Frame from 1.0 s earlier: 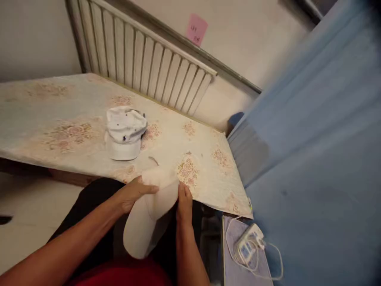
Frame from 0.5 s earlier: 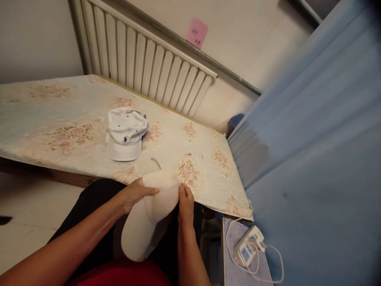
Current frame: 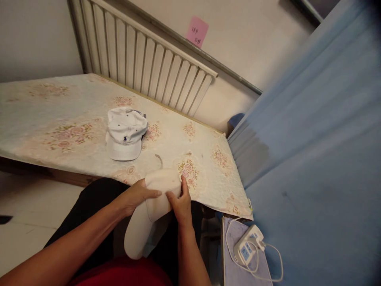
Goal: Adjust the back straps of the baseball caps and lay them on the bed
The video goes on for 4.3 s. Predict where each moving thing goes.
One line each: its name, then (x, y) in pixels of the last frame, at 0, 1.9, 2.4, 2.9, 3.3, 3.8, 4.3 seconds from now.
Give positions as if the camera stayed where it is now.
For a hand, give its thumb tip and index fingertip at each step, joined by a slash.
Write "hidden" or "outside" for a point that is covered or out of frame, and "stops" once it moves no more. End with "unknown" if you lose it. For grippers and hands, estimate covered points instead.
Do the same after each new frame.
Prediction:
beige baseball cap: (154, 207) (165, 150) (162, 153) (173, 150) (178, 149) (177, 151) (179, 152)
right hand: (167, 192)/(183, 175) (176, 156)/(175, 152) (175, 158)/(174, 154) (182, 157)/(183, 152) (185, 157)/(188, 152) (188, 156)/(190, 151) (193, 157)/(193, 152)

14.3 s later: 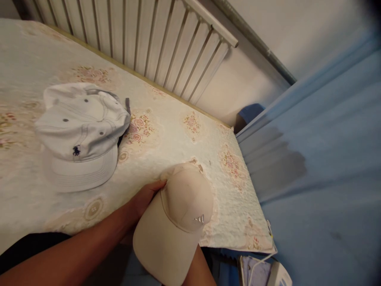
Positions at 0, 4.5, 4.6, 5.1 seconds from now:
beige baseball cap: (177, 216) (174, 184) (173, 182) (156, 175)
left hand: (167, 183)/(176, 191) (172, 192)/(173, 203) (172, 192)/(173, 203) (167, 193)/(174, 193)

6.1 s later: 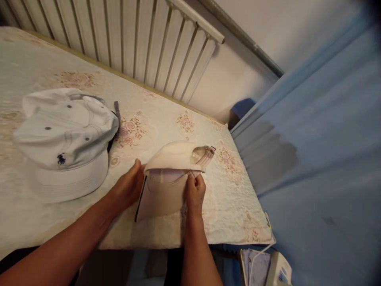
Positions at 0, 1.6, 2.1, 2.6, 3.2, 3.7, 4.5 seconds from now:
beige baseball cap: (170, 175) (170, 176) (176, 173) (179, 174) (167, 171) (169, 174) (166, 176)
left hand: (147, 159)/(166, 162) (162, 185)/(163, 184) unknown
right hand: (191, 175)/(189, 181) (180, 178)/(179, 174) (157, 190)/(157, 179) (160, 195)/(156, 183) (187, 196)/(176, 199) (182, 186)/(180, 183) (180, 182)/(182, 173)

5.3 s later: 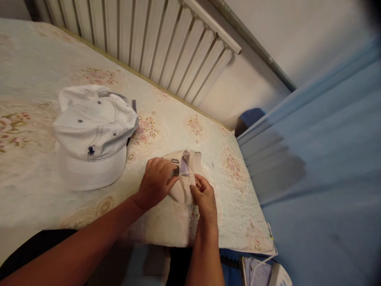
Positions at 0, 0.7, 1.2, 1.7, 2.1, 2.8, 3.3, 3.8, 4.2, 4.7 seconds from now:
beige baseball cap: (183, 176) (184, 177) (189, 185) (192, 187) stops
left hand: (179, 176)/(177, 170) (175, 172)/(176, 177) (191, 173)/(183, 180) (196, 173)/(188, 179) (196, 171)/(189, 176) (194, 168)/(187, 174) (195, 169)/(188, 174) (195, 178)/(197, 174) (195, 181)/(197, 177) (198, 177)/(196, 175)
right hand: (191, 185)/(191, 175) (193, 183)/(193, 176) (205, 185)/(204, 175) (207, 188)/(209, 176) (205, 188)/(206, 180) (205, 188)/(200, 181) (203, 186)/(200, 181) (202, 184)/(201, 182) (201, 183)/(200, 182) (198, 182)/(199, 180)

